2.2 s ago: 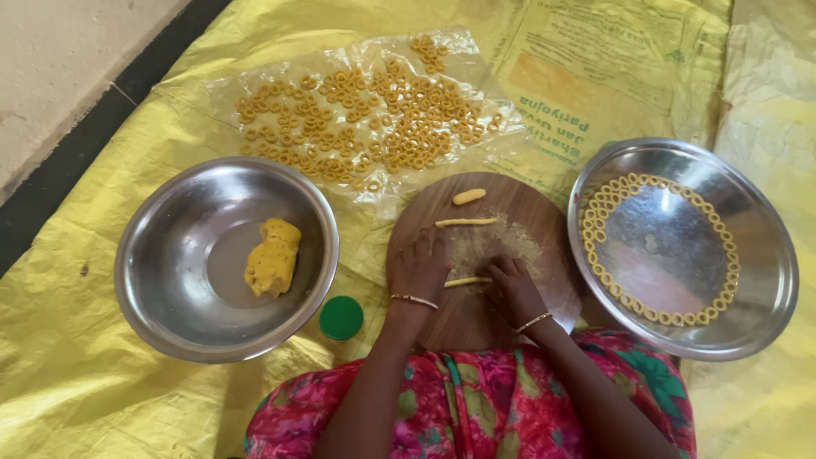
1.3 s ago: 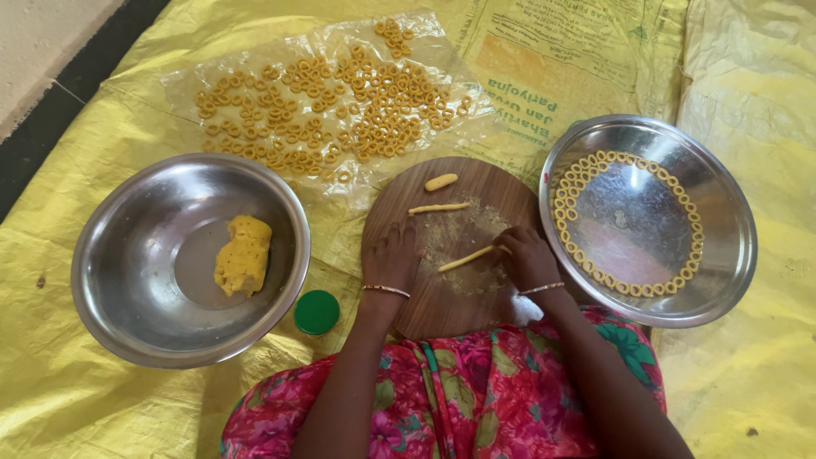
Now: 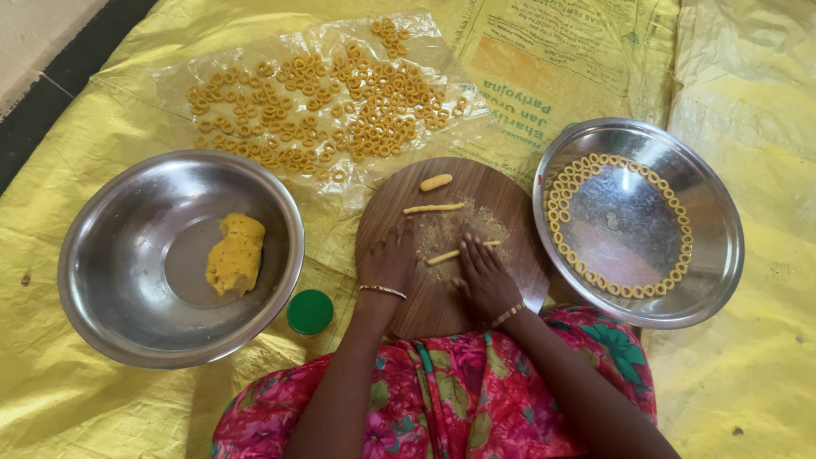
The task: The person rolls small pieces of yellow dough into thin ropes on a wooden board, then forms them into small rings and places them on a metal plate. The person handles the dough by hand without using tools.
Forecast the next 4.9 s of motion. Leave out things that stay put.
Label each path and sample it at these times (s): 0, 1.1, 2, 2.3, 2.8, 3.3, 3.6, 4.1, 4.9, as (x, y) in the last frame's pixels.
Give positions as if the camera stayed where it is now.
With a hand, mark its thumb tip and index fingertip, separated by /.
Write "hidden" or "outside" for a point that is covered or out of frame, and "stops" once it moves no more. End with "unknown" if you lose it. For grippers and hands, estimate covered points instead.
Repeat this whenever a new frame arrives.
long yellow dough rope: (463, 251) (457, 258) (447, 242) (451, 252) (450, 263) (448, 258) (439, 241) (439, 243) (444, 259)
left hand: (418, 258)/(405, 218) (420, 256)/(407, 221) (408, 259)/(398, 212) (411, 233)/(401, 205) (406, 228)/(390, 200) (405, 226)/(387, 199) (402, 226)/(385, 201) (402, 222)/(377, 196) (400, 241)/(391, 220)
right hand: (454, 279)/(464, 242) (434, 302)/(449, 260) (412, 271)/(429, 231) (409, 291)/(425, 249) (418, 308)/(426, 267) (398, 303)/(407, 264) (387, 270)/(391, 234) (379, 271)/(379, 236) (470, 260)/(467, 250)

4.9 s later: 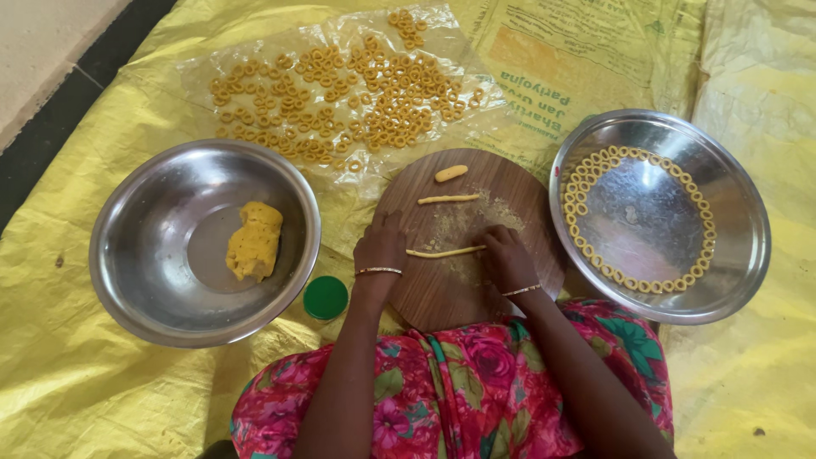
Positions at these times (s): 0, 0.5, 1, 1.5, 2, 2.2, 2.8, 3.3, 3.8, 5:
long yellow dough rope: (450, 252) (461, 248) (461, 248) (459, 229) (458, 234) (460, 231) (462, 234) (462, 240) (465, 252) (492, 232)
steel plate with dough rings: (659, 217) (656, 218) (706, 210) stops
left hand: (406, 233)/(398, 213) (405, 235)/(396, 218) (404, 236)/(397, 219) (407, 236)/(398, 217) (408, 234)/(400, 215) (407, 236)/(400, 217) (410, 235)/(401, 217) (412, 235)/(403, 215) (411, 239)/(408, 222) (427, 242)/(425, 221)
right hand: (476, 254)/(474, 243) (524, 238)/(521, 225) (540, 243)/(539, 224) (474, 250)/(488, 216) (464, 254)/(479, 218) (465, 255)/(480, 219) (451, 253)/(466, 215) (439, 273)/(452, 233) (477, 275)/(472, 247) (459, 253)/(477, 219)

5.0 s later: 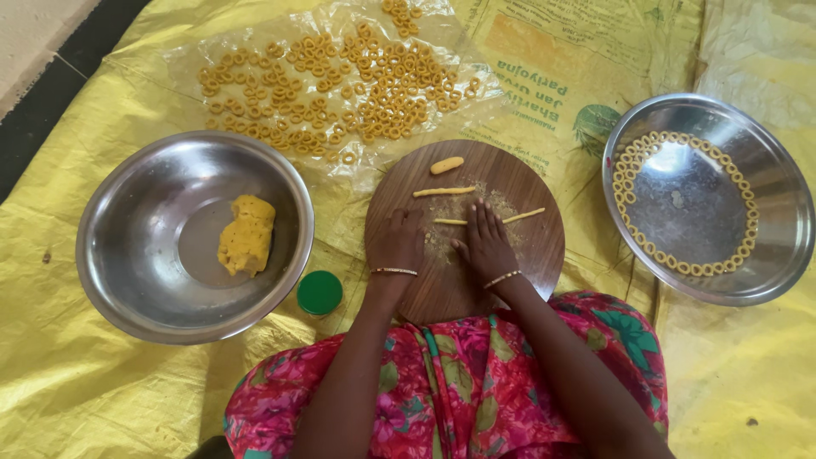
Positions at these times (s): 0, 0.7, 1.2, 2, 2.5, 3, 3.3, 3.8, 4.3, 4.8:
long yellow dough rope: (490, 222) (487, 235) (480, 217) (477, 235) (473, 231) (472, 228) (470, 234) (470, 237) (469, 239) (468, 248)
left hand: (423, 232)/(422, 212) (423, 229)/(418, 210) (422, 229)/(414, 210) (418, 229)/(413, 210) (412, 220)/(406, 207) (403, 214)/(399, 203) (404, 215)/(399, 200) (399, 212)/(394, 198) stops
right hand: (456, 243)/(474, 209) (450, 272)/(466, 237) (438, 238)/(452, 204) (421, 269)/(436, 232) (415, 263)/(424, 227) (406, 263)/(414, 224) (399, 263)/(407, 225) (397, 270)/(398, 236) (396, 271)/(397, 238) (405, 289)/(411, 250)

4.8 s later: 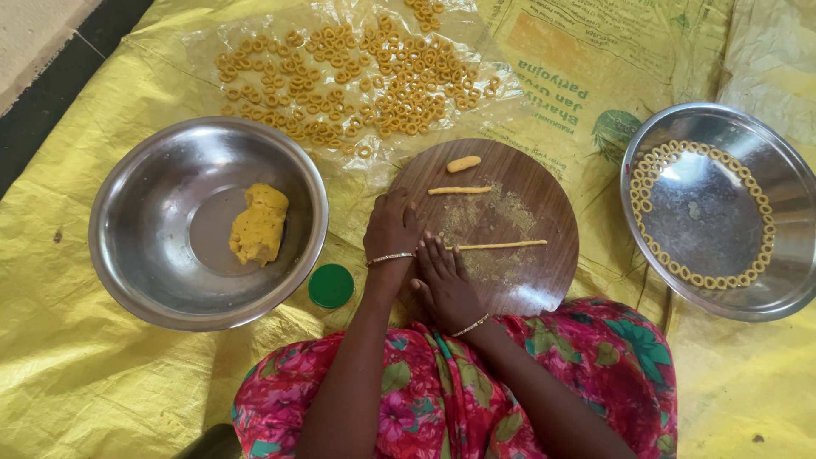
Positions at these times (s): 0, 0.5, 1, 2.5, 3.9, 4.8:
right hand: (414, 284)/(421, 245) (405, 281)/(415, 242) (410, 257)/(420, 218) (429, 289)/(445, 249) unknown

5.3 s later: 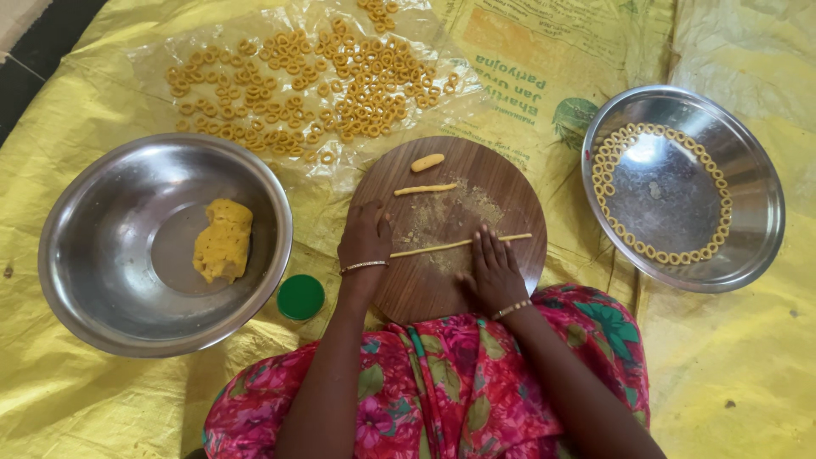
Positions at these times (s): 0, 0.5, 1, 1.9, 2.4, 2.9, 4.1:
long yellow dough rope: (459, 244) (459, 243) (459, 241) (460, 225) (468, 229) (439, 234) (438, 237)
left hand: (386, 217)/(380, 205) (385, 218)/(381, 206) (384, 221)/(380, 208) (385, 225)/(380, 213) (394, 248)/(393, 231) (373, 239)/(369, 224) (377, 245)/(366, 231)
right hand: (460, 272)/(479, 232) (474, 276)/(494, 237) (472, 274)/(490, 235) (476, 240)/(500, 203) (531, 230)/(529, 221) (511, 229)/(511, 225) (471, 269)/(491, 232)

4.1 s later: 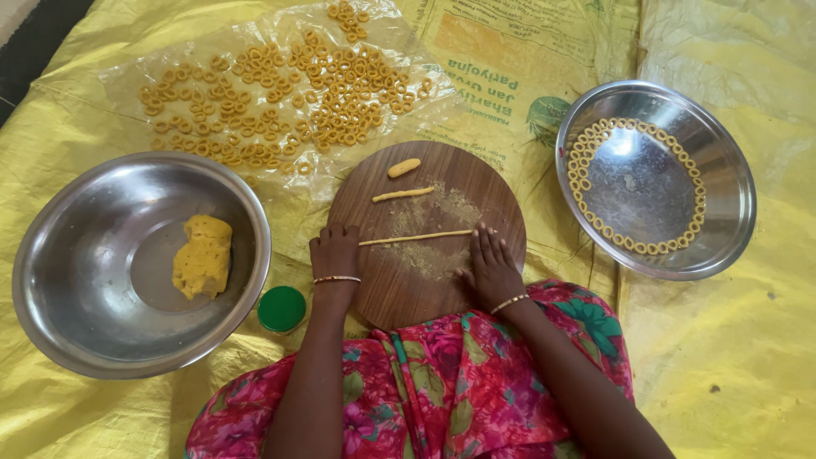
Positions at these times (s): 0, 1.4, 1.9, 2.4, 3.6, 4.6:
long yellow dough rope: (423, 236) (429, 233) (429, 237) (430, 239) (434, 222) (434, 222)
left hand: (364, 247)/(353, 234) (358, 247)/(356, 235) (353, 249)/(354, 237) (360, 250)/(353, 238) (377, 246)/(366, 221) (440, 265)/(440, 250)
right hand: (459, 267)/(477, 229) (471, 245)/(498, 212) (493, 253)/(506, 224) (485, 263)/(505, 232) (587, 234)/(584, 218) (625, 360)/(612, 336)

